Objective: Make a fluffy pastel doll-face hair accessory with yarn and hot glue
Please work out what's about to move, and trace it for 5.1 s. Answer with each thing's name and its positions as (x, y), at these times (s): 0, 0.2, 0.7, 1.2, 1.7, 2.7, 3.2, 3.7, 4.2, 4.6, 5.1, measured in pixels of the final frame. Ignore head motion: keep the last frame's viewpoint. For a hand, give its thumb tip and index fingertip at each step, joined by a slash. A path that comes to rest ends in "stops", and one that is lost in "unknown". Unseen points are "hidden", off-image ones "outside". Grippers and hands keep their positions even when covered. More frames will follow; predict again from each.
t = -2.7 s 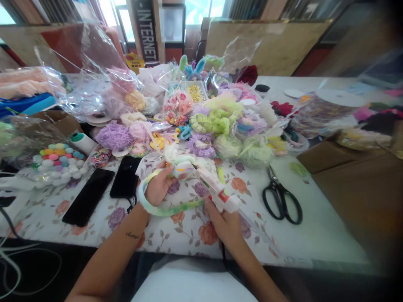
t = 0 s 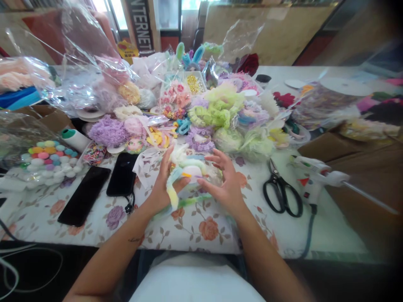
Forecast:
left hand: (189, 178)/(171, 147) (191, 184)/(182, 156) (193, 187)/(195, 170) (191, 182)/(192, 167) (179, 185)/(192, 169) (185, 182)/(192, 170) (188, 182)/(193, 170) (192, 183)/(193, 168) stops
right hand: (198, 178)/(213, 150) (198, 180)/(205, 154) (198, 181)/(203, 160) (201, 181)/(200, 171) (187, 188)/(181, 187) (193, 184)/(196, 178) (196, 173)/(199, 178) (197, 170)/(204, 175) (201, 169)/(204, 174) stops

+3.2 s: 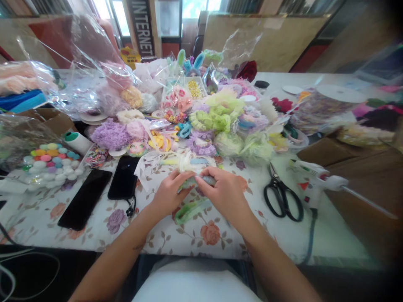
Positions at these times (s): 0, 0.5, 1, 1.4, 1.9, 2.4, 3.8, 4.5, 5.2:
left hand: (189, 186)/(195, 174) (194, 186)/(194, 171) (192, 187)/(193, 174) (193, 186)/(193, 173) (193, 185)/(192, 173) (193, 185)/(192, 172) (190, 179)/(182, 161) (192, 181)/(193, 166) (192, 183)/(194, 166)
right hand: (198, 176)/(200, 182) (199, 173)/(205, 179) (202, 173)/(206, 178) (203, 172)/(207, 176) (204, 173)/(207, 177) (204, 175)/(206, 178) (195, 183)/(198, 169) (201, 182)/(205, 168) (199, 184)/(200, 168)

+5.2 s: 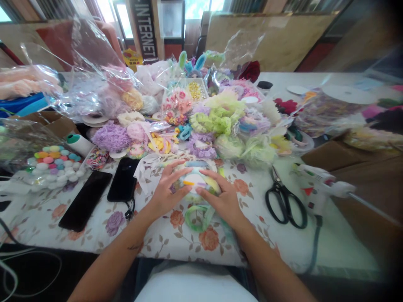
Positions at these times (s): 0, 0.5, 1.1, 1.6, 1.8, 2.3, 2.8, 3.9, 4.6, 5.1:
round doll-face piece with pastel yarn: (195, 180) (196, 185) (196, 186) (194, 188) (194, 190) (195, 190) (205, 176) stops
left hand: (190, 187)/(192, 170) (192, 192)/(194, 179) (192, 192)/(195, 180) (194, 196)/(199, 181) (195, 198)/(198, 185) (195, 198)/(198, 186) (179, 173)/(176, 169) (164, 174)/(142, 158) (137, 187)/(116, 176) (140, 187)/(121, 174)
right hand: (197, 188)/(198, 172) (198, 192)/(202, 171) (197, 194)/(199, 173) (197, 194)/(197, 173) (197, 196)/(198, 175) (197, 196)/(198, 176) (208, 178)/(214, 165) stops

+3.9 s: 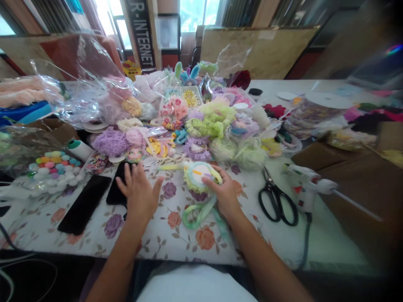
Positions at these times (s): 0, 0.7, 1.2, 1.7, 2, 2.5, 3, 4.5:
round doll-face piece with pastel yarn: (200, 175) (199, 177) (199, 178) (200, 178) (200, 178) (198, 178) (198, 178) (194, 182)
left hand: (161, 176)/(140, 161) (135, 189)/(116, 178) (138, 190)/(120, 177) (128, 190)/(105, 180) (155, 186)/(158, 186) (183, 175)/(180, 164) (190, 185)/(192, 169) (189, 187)/(192, 168)
right hand: (203, 176)/(209, 166) (201, 178)/(207, 168) (201, 178)/(207, 168) (202, 178)/(207, 168) (203, 178)/(208, 168) (201, 179)/(207, 168) (200, 182)/(206, 169) (196, 187)/(202, 170)

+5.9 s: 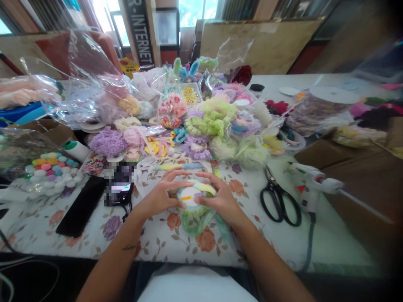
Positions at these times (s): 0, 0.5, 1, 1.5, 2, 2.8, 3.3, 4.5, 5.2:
round doll-face piece with pastel yarn: (191, 194) (195, 182) (196, 179) (200, 175) (199, 176) stops
left hand: (188, 207)/(195, 185) (189, 194)/(191, 175) (188, 188)/(188, 174) (190, 189)/(192, 171) (190, 189)/(192, 173) (127, 193)/(113, 182) (132, 193)/(114, 181) (170, 188)/(172, 189) (170, 173)/(175, 176)
right hand: (195, 199)/(195, 174) (198, 188)/(202, 169) (198, 185)/(204, 168) (201, 183)/(202, 169) (201, 183)/(200, 169) (200, 181)/(203, 169) stops

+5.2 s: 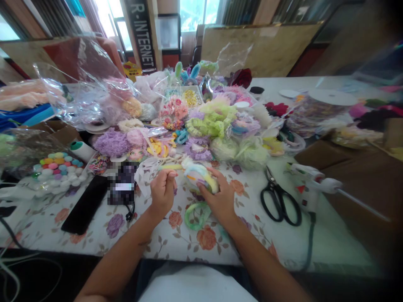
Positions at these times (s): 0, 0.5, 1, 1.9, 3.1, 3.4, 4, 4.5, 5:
round doll-face piece with pastel yarn: (198, 178) (196, 180) (194, 186) (194, 187) (192, 192) (193, 190) (195, 184) (199, 180) (200, 178)
left hand: (172, 172)/(176, 176) (188, 180)/(184, 174) (195, 207)/(196, 173) (195, 201)/(196, 176) (189, 204)/(199, 186) (194, 203)/(198, 180) (198, 198)/(194, 174) (198, 190)/(193, 175) (197, 188)/(192, 177)
right hand: (200, 182)/(205, 168) (197, 184)/(203, 168) (196, 189)/(200, 171) (196, 191)/(199, 172) (196, 195)/(197, 174) (196, 193)/(198, 173) (199, 187)/(204, 170) (201, 182)/(206, 168) (202, 181)/(208, 167)

